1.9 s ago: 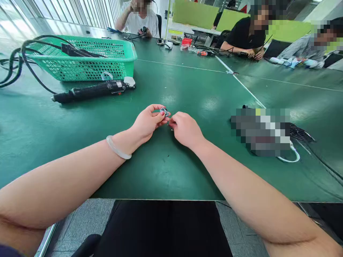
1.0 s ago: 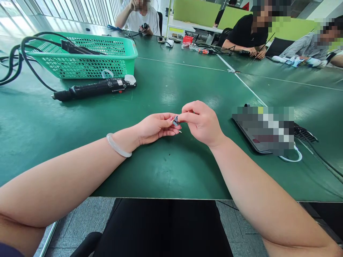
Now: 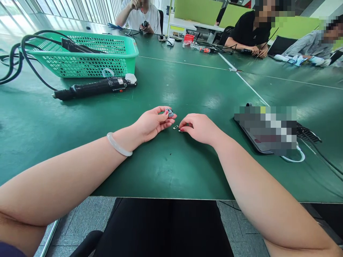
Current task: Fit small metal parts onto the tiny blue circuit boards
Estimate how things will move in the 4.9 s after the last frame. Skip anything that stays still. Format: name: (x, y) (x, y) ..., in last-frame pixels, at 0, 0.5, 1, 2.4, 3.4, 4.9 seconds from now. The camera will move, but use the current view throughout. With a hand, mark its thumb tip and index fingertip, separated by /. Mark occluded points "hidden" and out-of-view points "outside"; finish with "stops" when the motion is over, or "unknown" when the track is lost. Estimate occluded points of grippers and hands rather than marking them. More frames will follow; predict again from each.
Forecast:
tiny blue circuit board: (170, 114) (175, 119) (175, 119) (170, 114) (175, 121) (177, 121)
small metal part: (180, 130) (180, 118) hidden hidden hidden hidden
left hand: (168, 114)/(170, 110) (177, 121)/(179, 117) (177, 120)/(177, 116) (168, 115)/(169, 111) (179, 126)/(177, 119) (178, 131)/(177, 113)
right hand: (182, 127)/(180, 131) (183, 118)/(183, 121) (182, 116)/(181, 120) (180, 127)/(180, 130) (184, 119)/(181, 124) (184, 124)/(182, 123)

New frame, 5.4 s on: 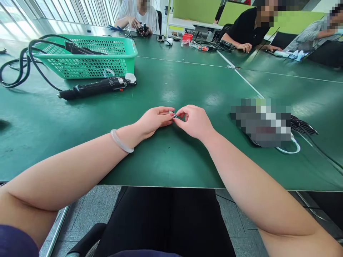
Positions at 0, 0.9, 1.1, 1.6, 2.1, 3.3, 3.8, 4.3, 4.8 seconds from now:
tiny blue circuit board: (174, 115) (93, 110) (84, 118) (86, 120) hidden hidden hidden hidden hidden
tiny blue circuit board: hidden hidden hidden hidden (134, 107) (162, 104) (162, 104) (166, 106) (172, 112)
left hand: (176, 116)/(176, 111) (97, 114)/(95, 110) (86, 119)/(82, 118) (79, 116)/(77, 112) (138, 109)/(139, 108) (166, 104)/(168, 104) (165, 105)/(168, 103) (169, 111)/(171, 102) (175, 119)/(177, 107)
right hand: (175, 119)/(177, 119) (175, 115)/(181, 122) (175, 115)/(181, 122) (175, 115)/(180, 123) (175, 118)/(176, 125) (178, 115)/(173, 115) (167, 122)/(165, 125) (176, 113)/(171, 113) (174, 108)/(177, 112)

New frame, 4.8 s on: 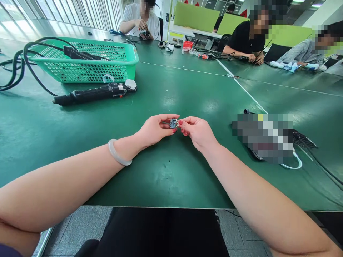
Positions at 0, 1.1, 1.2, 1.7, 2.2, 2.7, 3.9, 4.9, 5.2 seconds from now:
tiny blue circuit board: (174, 124) (175, 126) (173, 126) (167, 120) (168, 122) (169, 123) (172, 123) (167, 121) (170, 129)
left hand: (177, 132)/(179, 118) (178, 134)/(182, 120) (179, 133)/(181, 121) (171, 125)/(172, 119) (169, 124)/(173, 119) (172, 123)/(173, 119) (177, 129)/(167, 122) (166, 120)/(166, 118) (170, 127)/(172, 125)
right hand: (177, 121)/(179, 124) (174, 124)/(181, 129) (173, 124)/(179, 128) (176, 130)/(176, 129) (177, 127)/(176, 131) (178, 124)/(179, 127) (175, 124)/(179, 129) (170, 129)/(171, 133) (181, 123)/(178, 128)

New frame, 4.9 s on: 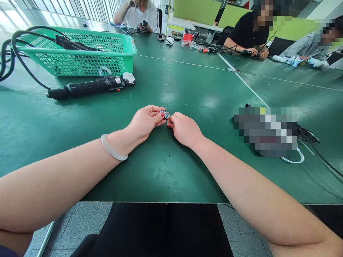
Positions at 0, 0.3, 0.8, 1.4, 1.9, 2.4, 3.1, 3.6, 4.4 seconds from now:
tiny blue circuit board: (166, 115) (169, 122) (169, 130) (169, 128) (169, 125) (170, 122) (167, 120) (167, 121) (169, 123)
small metal part: (177, 115) (177, 115) (177, 115) (177, 115) (177, 115) (177, 115) (177, 115) (177, 116) (179, 122)
left hand: (165, 113)/(165, 111) (169, 120)/(172, 119) (173, 130)/(175, 130) (174, 126)/(176, 125) (174, 123)/(177, 122) (174, 127)/(177, 122) (170, 124)/(173, 118) (170, 124)/(171, 119) (170, 128)/(171, 120)
right hand: (170, 123)/(170, 128) (181, 116)/(178, 122) (174, 124)/(170, 131) (176, 122)/(169, 126) (170, 129)/(172, 123) (172, 129)/(174, 122) (176, 122)/(179, 116) (178, 116)/(175, 114) (183, 121)/(180, 125)

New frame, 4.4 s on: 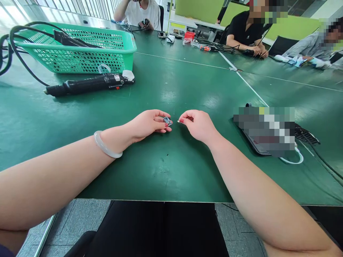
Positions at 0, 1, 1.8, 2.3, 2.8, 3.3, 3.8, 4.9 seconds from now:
tiny blue circuit board: (168, 121) (162, 114) (165, 116) (163, 116) (164, 116) (166, 116) (169, 120) (169, 119)
small rectangular metal clip: hidden (166, 122) (187, 125) (169, 130) (170, 130) (173, 130) hidden hidden
left hand: (169, 127)/(170, 119) (165, 115)/(161, 112) (170, 119)/(163, 115) (170, 118)/(162, 116) (169, 118)/(162, 114) (169, 118)/(167, 109) (174, 126)/(171, 119) (172, 124)/(171, 118)
right hand: (182, 120)/(180, 124) (171, 121)/(170, 125) (196, 124)/(191, 128) (181, 127)/(177, 127) (173, 130)/(174, 131) (179, 127)/(177, 131) (177, 119)/(175, 124) (175, 122)/(173, 120)

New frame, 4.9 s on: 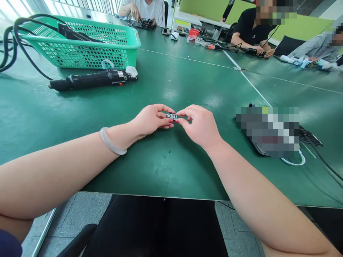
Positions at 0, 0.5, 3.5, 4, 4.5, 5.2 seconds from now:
left hand: (174, 121)/(173, 115) (174, 113)/(177, 113) (82, 109)/(78, 105) (84, 102)/(81, 101) (174, 113)/(169, 111) (176, 103)/(173, 102)

